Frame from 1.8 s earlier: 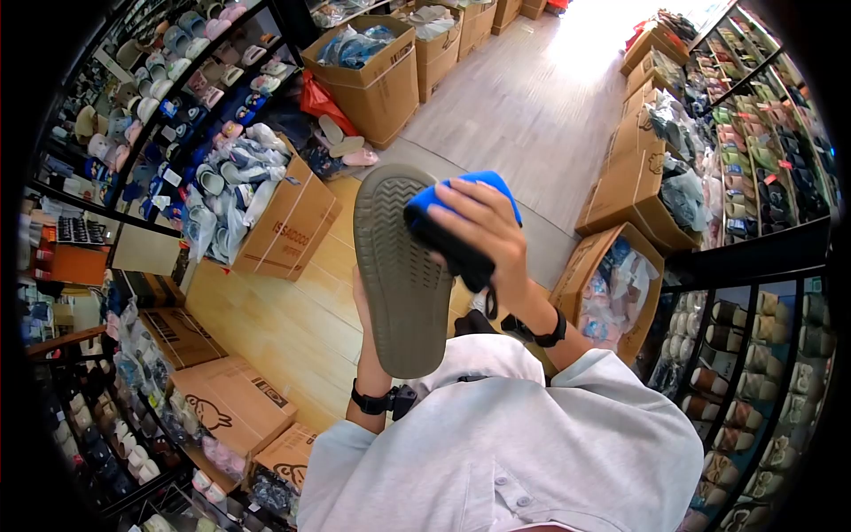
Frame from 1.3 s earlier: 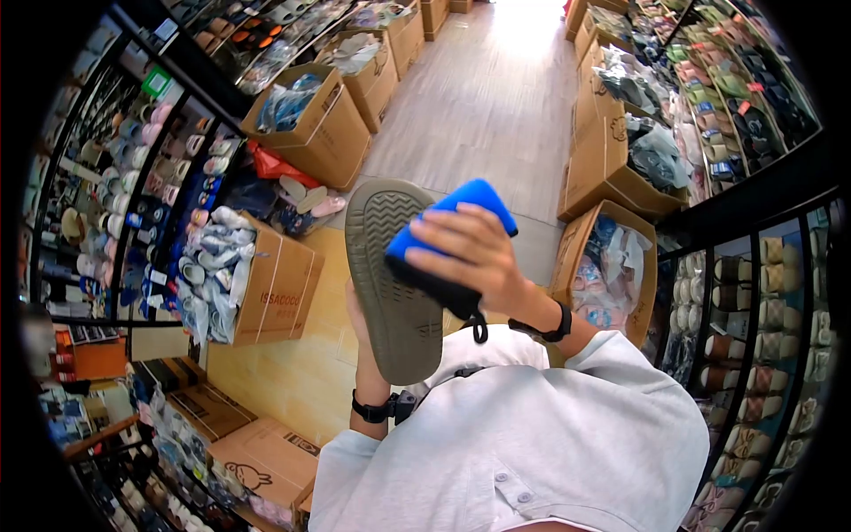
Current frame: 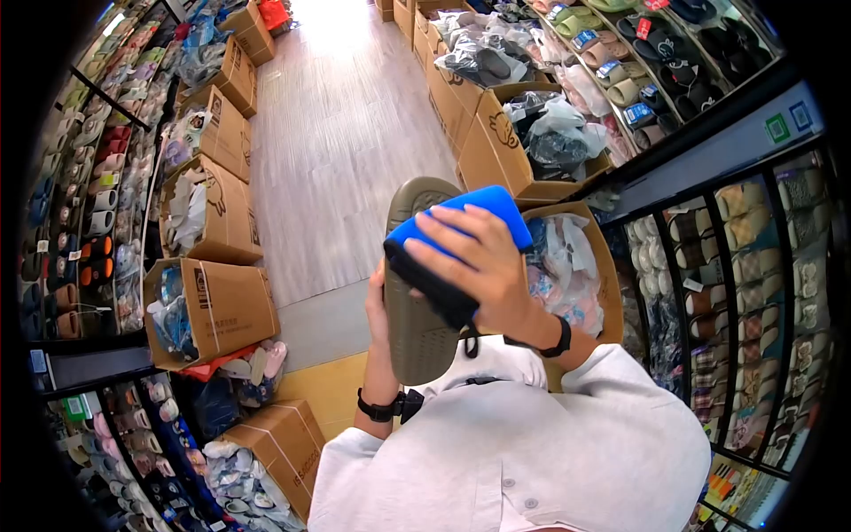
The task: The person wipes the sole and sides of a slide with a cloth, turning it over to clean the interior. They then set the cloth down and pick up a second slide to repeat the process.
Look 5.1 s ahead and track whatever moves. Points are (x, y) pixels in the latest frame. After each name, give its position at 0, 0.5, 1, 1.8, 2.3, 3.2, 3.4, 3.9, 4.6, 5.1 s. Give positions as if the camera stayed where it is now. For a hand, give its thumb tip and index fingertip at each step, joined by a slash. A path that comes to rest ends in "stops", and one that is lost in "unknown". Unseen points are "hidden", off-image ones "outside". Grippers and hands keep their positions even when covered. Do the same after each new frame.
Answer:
olive slide sandal: (420, 299) (426, 178) (486, 62) (588, 58) (554, 32) (555, 11) (537, 9) (535, 4) (520, 17) (520, 15)
blue and black folded cloth: (455, 247) (471, 112) (525, 42) (605, 41) (589, 13) (519, 7) outside outside outside outside
left hand: (369, 267)/(407, 245) (392, 142)/(418, 132) (444, 58)/(469, 62) (565, 35)/(584, 59) (561, 15)/(571, 37) outside/(557, 18) outside/(550, 6) outside (530, 0)/(540, 23) outside/(541, 21)
right hand: (439, 276)/(412, 240) (451, 132)/(437, 99) (511, 58)/(498, 34) (588, 40)/(589, 24) (576, 12)/(583, 4) (501, 3)/outside outside outside outside outside

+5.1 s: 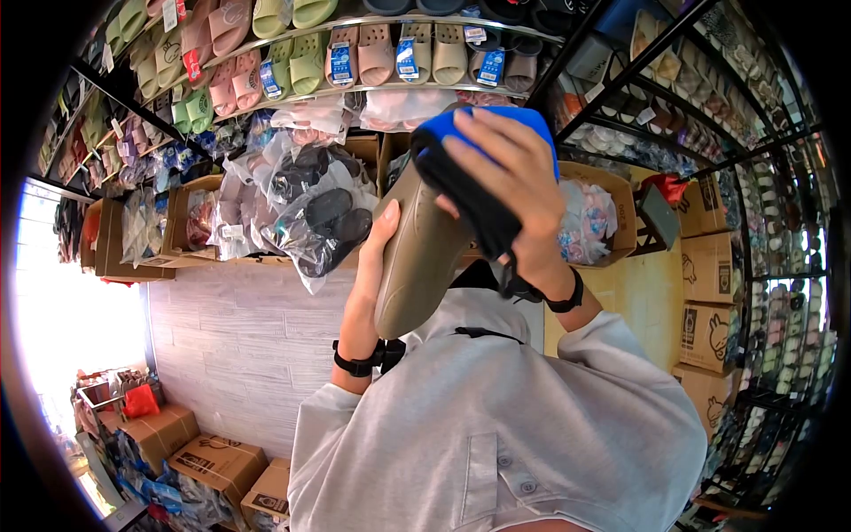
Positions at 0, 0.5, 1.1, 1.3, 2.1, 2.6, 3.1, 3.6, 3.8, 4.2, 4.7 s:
olive slide sandal: (425, 239) (419, 241) (395, 217) (388, 223) (367, 238) (356, 240) (371, 234) (390, 236) (398, 232) (407, 213) (421, 206)
blue and black folded cloth: (479, 173) (483, 181) (462, 200) (456, 197) (436, 219) (432, 248) (434, 267) (463, 254) (471, 252) (474, 246) (480, 231)
olive slide sandal: hidden hidden hidden hidden (398, 176) (389, 213) (413, 210) (421, 194) (428, 186) (439, 187) (423, 168)
left hand: (385, 201)/(431, 191) (391, 219)/(413, 192) (326, 204)/(377, 179) (333, 195)/(373, 178) (330, 177)/(355, 169) (317, 182)/(347, 177) (333, 186)/(372, 176) (331, 202)/(370, 195) (356, 205)/(388, 206) (419, 229)/(401, 216) (424, 242)/(412, 205)
right hand: (446, 191)/(450, 135) (454, 194)/(470, 146) (438, 243)/(416, 220) (431, 236)/(405, 209) (430, 250)/(398, 232) (425, 262)/(409, 228) (417, 224)/(409, 239) (454, 216)/(441, 224) (465, 221)/(452, 223) (469, 219)/(458, 218) (473, 206)/(464, 198)

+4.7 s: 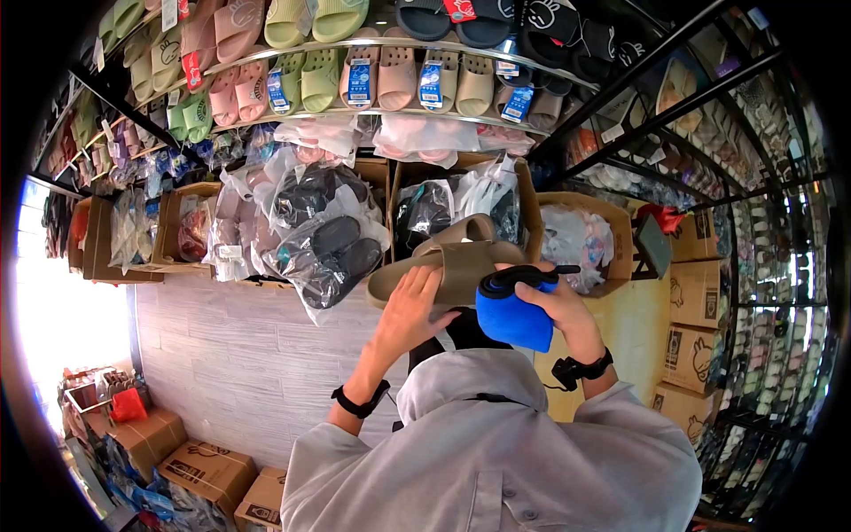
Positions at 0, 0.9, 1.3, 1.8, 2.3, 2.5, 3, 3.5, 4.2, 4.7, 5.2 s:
olive slide sandal: (455, 274) (506, 236) (561, 234) (548, 237) (572, 225) (557, 261) (549, 231) (564, 223) (596, 214) (586, 243) (621, 254)
blue and black folded cloth: (515, 307) (588, 274) (635, 257) (678, 215) (612, 284) (674, 234) (649, 256) (601, 298) (622, 285) (684, 207) (664, 200)
olive slide sandal: (459, 233) (506, 187) (557, 183) (538, 186) (561, 187) (570, 188) (546, 195) (588, 230) (581, 209) (575, 193) hidden
left hand: (454, 307)/(445, 270) (429, 228)/(418, 215) (522, 224)/(513, 239) (533, 236)/(529, 243) (564, 265)/(561, 257) (559, 258)/(554, 252) (527, 268)/(530, 250) (567, 265)/(558, 258) (588, 254)/(585, 236) (567, 238)/(555, 236) (619, 253)/(611, 217)
right hand: (512, 285)/(498, 268) (584, 284)/(566, 264) (637, 270)/(618, 246) (690, 210)/(664, 181) (606, 317)/(602, 315) (656, 249)/(668, 223) (638, 280)/(636, 269) (597, 330)/(587, 330) (615, 323)/(611, 313) (680, 202)/(685, 184) (666, 203)/(655, 193)

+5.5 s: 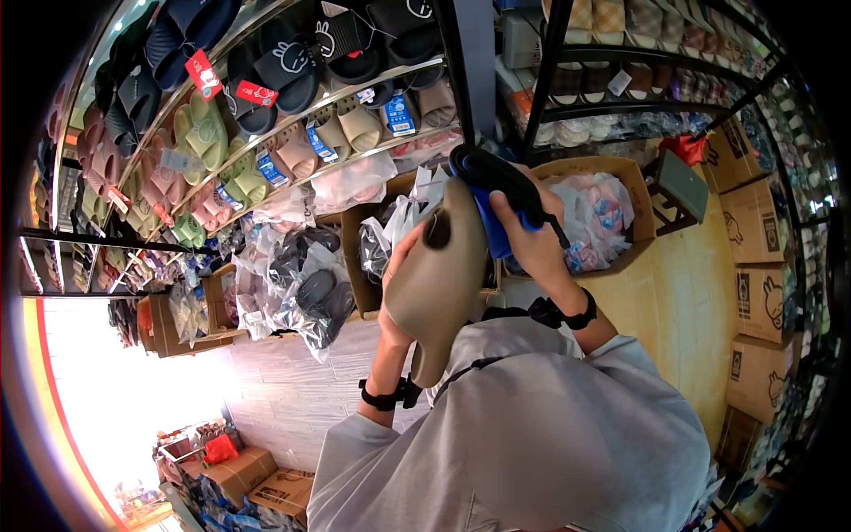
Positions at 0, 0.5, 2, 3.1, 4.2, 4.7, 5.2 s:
olive slide sandal: (436, 279) (418, 277) (384, 277) (437, 295) (422, 283) (402, 279) (385, 280)
blue and black folded cloth: (500, 197) (471, 216) (439, 258) (483, 281) (478, 259) (426, 255) (406, 253)
olive slide sandal: hidden hidden (416, 217) hidden hidden (467, 316) hidden
left hand: (425, 268)/(421, 221) (336, 280)/(396, 237) (353, 269)/(378, 250) (417, 267)/(447, 263) (384, 252)/(422, 240) (390, 264)/(414, 239) (368, 263)/(389, 237)
right hand: (482, 190)/(485, 164) (448, 228)/(459, 176) (432, 265)/(418, 230) (479, 235)/(464, 232) (486, 206)/(465, 202) (426, 287)/(410, 245) (407, 280)/(377, 254)

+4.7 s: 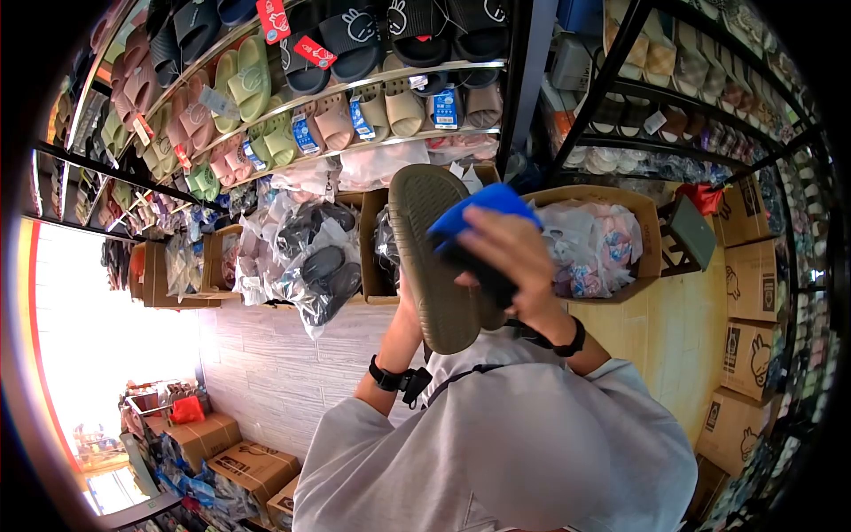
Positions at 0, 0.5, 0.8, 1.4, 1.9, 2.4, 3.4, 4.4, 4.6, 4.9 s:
olive slide sandal: (431, 263) (414, 261) (407, 238) (400, 229) (405, 186) (390, 195) (372, 212) hidden hidden hidden
blue and black folded cloth: (481, 237) (453, 234) (427, 290) (390, 291) (376, 249) (348, 277) (299, 294) (305, 289) (291, 293) (298, 330)
left hand: (424, 246)/(449, 226) (398, 241)/(426, 219) (372, 254)/(418, 237) (369, 251)/(403, 246) (356, 181)/(379, 165) (340, 181)/(395, 184) (308, 241)/(352, 225) unknown
right hand: (473, 268)/(468, 223) (446, 261)/(424, 230) (421, 330)/(394, 321) (379, 329)/(352, 325) (358, 280)/(335, 264) (330, 306)/(308, 294) (287, 327)/(262, 312) (300, 319)/(271, 301) (285, 318)/(256, 297) (290, 361)/(265, 347)

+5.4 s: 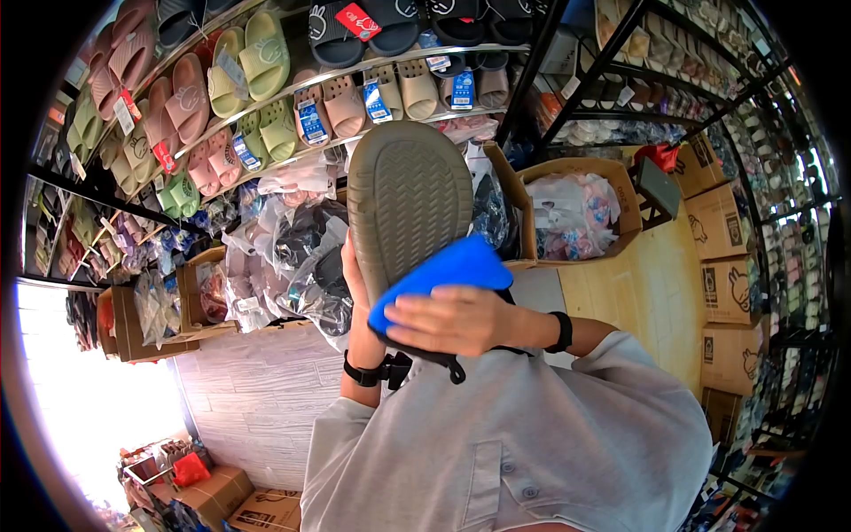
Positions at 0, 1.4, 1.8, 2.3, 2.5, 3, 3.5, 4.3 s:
olive slide sandal: (410, 219) (411, 215) (423, 257) (442, 200) (436, 251) (434, 267) (450, 209) (441, 261)
blue and black folded cloth: (439, 293) (420, 277) (450, 183) (435, 254) (463, 173) (456, 224) (455, 236) (496, 194)
left hand: (331, 238)/(373, 208) (348, 223)/(392, 205) (376, 220)/(417, 209) (380, 218)/(431, 214) (390, 219)/(436, 211) (389, 218)/(429, 209) (389, 214)/(430, 205) (413, 207)/(451, 207)
right hand: (425, 331)/(394, 322) (405, 315)/(372, 310) (428, 210)/(427, 159) (424, 291)/(389, 279) (444, 197)/(441, 141) (443, 256)/(413, 230) (439, 270)/(408, 253) (464, 222)/(455, 183)

